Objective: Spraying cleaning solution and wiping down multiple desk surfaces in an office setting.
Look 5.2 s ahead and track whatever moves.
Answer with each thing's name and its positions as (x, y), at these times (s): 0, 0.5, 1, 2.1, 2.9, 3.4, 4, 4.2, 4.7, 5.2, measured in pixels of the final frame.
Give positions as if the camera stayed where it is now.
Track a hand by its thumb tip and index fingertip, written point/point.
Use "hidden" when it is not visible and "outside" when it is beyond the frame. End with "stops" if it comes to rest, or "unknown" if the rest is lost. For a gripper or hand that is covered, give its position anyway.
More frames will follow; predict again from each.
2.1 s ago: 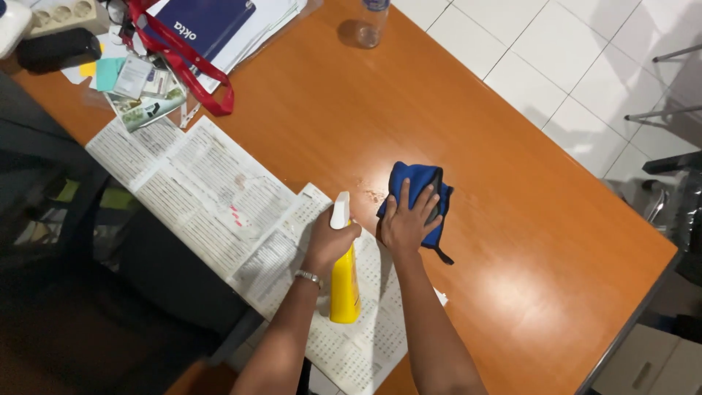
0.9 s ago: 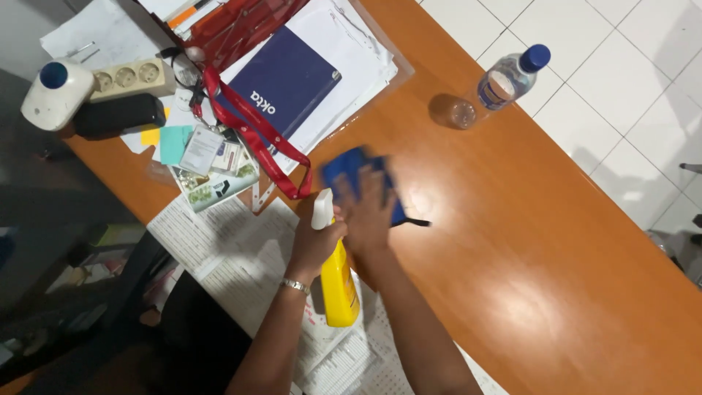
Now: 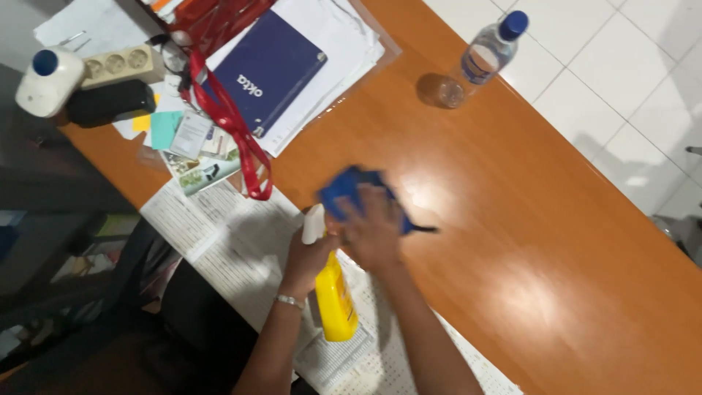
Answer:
yellow spray bottle: (330, 280) (385, 323) (410, 318) (390, 188) (333, 252) (415, 209) (391, 183) (385, 180) (391, 196) (411, 205)
blue cleaning cloth: (364, 203) (485, 262) (503, 271) (461, 200) (461, 200) (482, 186) (438, 153) (450, 109) (462, 140) (449, 157)
clear water bottle with blue cap: (479, 64) (479, 64) (479, 64) (451, 73) (291, 142) stops
left hand: (337, 240)/(334, 227) (398, 288)/(395, 270) (432, 286)/(427, 262) (404, 151)/(398, 140) (342, 215)/(341, 202) (442, 172)/(430, 163) (410, 144)/(401, 133) (403, 143)/(389, 128) (409, 159)/(398, 146) (432, 170)/(423, 157)
right hand: (343, 229)/(338, 200) (452, 253)/(467, 234) (467, 254)/(487, 237) (413, 116)/(445, 94) (362, 169)/(388, 144) (446, 190)/(462, 168) (393, 171)/(402, 148) (410, 110)/(427, 91) (430, 144)/(440, 119) (412, 168)/(417, 142)

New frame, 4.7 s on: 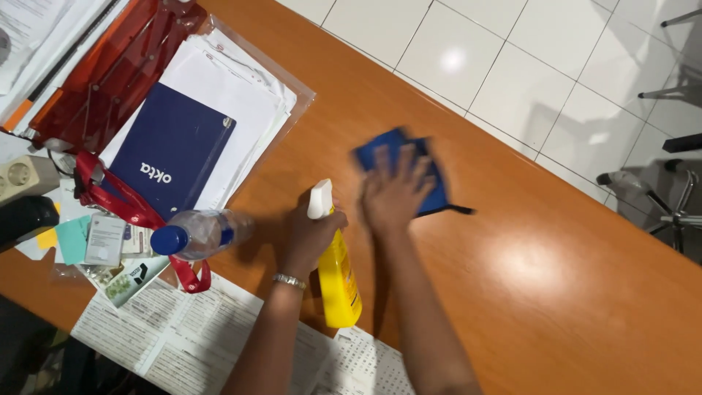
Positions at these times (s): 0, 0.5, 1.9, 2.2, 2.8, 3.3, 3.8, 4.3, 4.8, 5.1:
yellow spray bottle: (335, 261) (356, 270) outside outside outside outside outside (619, 368) (568, 272) (569, 238)
blue cleaning cloth: (401, 172) (394, 190) (585, 384) (536, 325) (561, 363) outside (633, 365) (571, 277) (499, 214) (482, 199)
left hand: (343, 220)/(332, 201) (367, 231)/(358, 211) outside/(527, 368) (504, 387)/(489, 354) outside/(507, 388) outside outside (605, 325)/(570, 312) (526, 244)/(498, 245) (547, 221)/(495, 228)
right hand: (373, 176)/(377, 149) (362, 203)/(360, 176) (538, 348)/(566, 337) (485, 314)/(489, 283) (513, 348)/(518, 320) outside/(568, 362) (578, 356)/(569, 322) (528, 283)/(510, 253) (478, 230)/(452, 221) (463, 212)/(440, 217)

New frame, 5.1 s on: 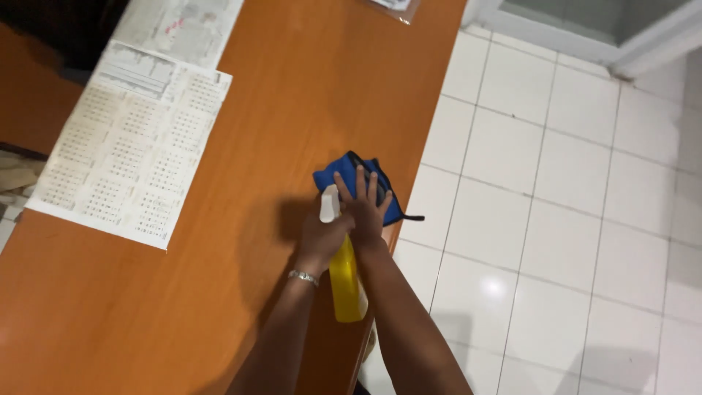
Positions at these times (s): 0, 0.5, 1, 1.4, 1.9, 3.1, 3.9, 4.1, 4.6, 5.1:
yellow spray bottle: (342, 261) (396, 204) (448, 89) (472, 5) outside (444, 100) (421, 104) (412, 122) (407, 203) (401, 283)
blue cleaning cloth: (359, 192) (396, 136) (419, 52) outside outside (387, 69) (363, 53) (345, 118) (339, 121) (335, 210)
left hand: (352, 224)/(336, 200) (404, 158)/(392, 149) (450, 52)/(436, 48) outside outside (426, 70)/(402, 77) (398, 80)/(378, 89) (385, 103)/(367, 110) (375, 191)/(358, 194) (368, 271)/(353, 271)
right hand: (345, 204)/(335, 173) (375, 146)/(379, 123) (406, 71)/(407, 47) (423, 14)/outside outside (379, 88)/(366, 68) (351, 76)/(337, 54) (355, 139)/(332, 138) (327, 148)/(309, 129) (323, 228)/(306, 212)

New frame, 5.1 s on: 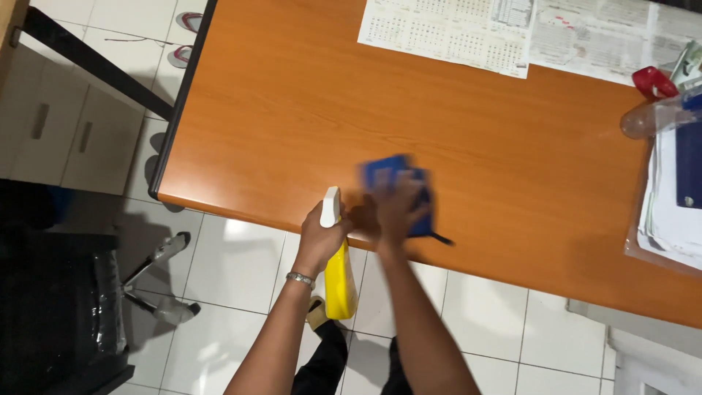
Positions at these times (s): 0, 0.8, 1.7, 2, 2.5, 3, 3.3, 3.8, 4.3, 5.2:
yellow spray bottle: (337, 260) (405, 254) (402, 212) (331, 197) (231, 193) (269, 207) (307, 220) (316, 218) (284, 180) (227, 155)
blue cleaning cloth: (398, 195) (455, 204) (435, 151) (339, 151) (296, 147) (384, 160) (371, 177) (406, 177) (350, 156) (248, 132)
left hand: (348, 225)/(345, 211) (427, 224)/(421, 204) (413, 177)/(408, 166) (338, 162)/(336, 151) (242, 159)/(244, 148) (281, 172)/(280, 160) (321, 184)/(319, 173) (335, 178)/(333, 162) (293, 134)/(293, 126) (220, 121)/(214, 114)
right hand: (381, 183)/(393, 168) (425, 207)/(445, 182) (412, 168)/(409, 139) (327, 162)/(320, 137) (295, 154)/(296, 134) (357, 160)/(369, 136) (349, 193)/(353, 170) (376, 176)/(394, 151) (325, 165)/(329, 139) (244, 153)/(222, 140)

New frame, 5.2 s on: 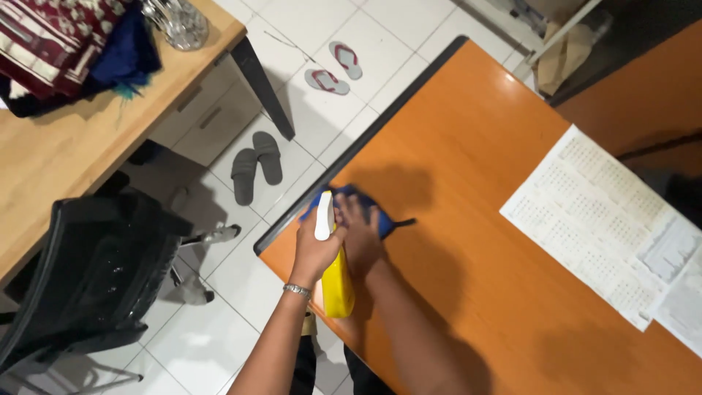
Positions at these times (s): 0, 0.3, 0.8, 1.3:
yellow spray bottle: (333, 261) (376, 301) outside outside
blue cleaning cloth: (349, 215) (461, 261) (474, 366) outside
left hand: (343, 230)/(340, 216) (394, 273)/(393, 256) (468, 390)/(471, 369) outside
right hand: (335, 231)/(324, 211) (434, 254)/(450, 236) (438, 357)/(454, 337) outside

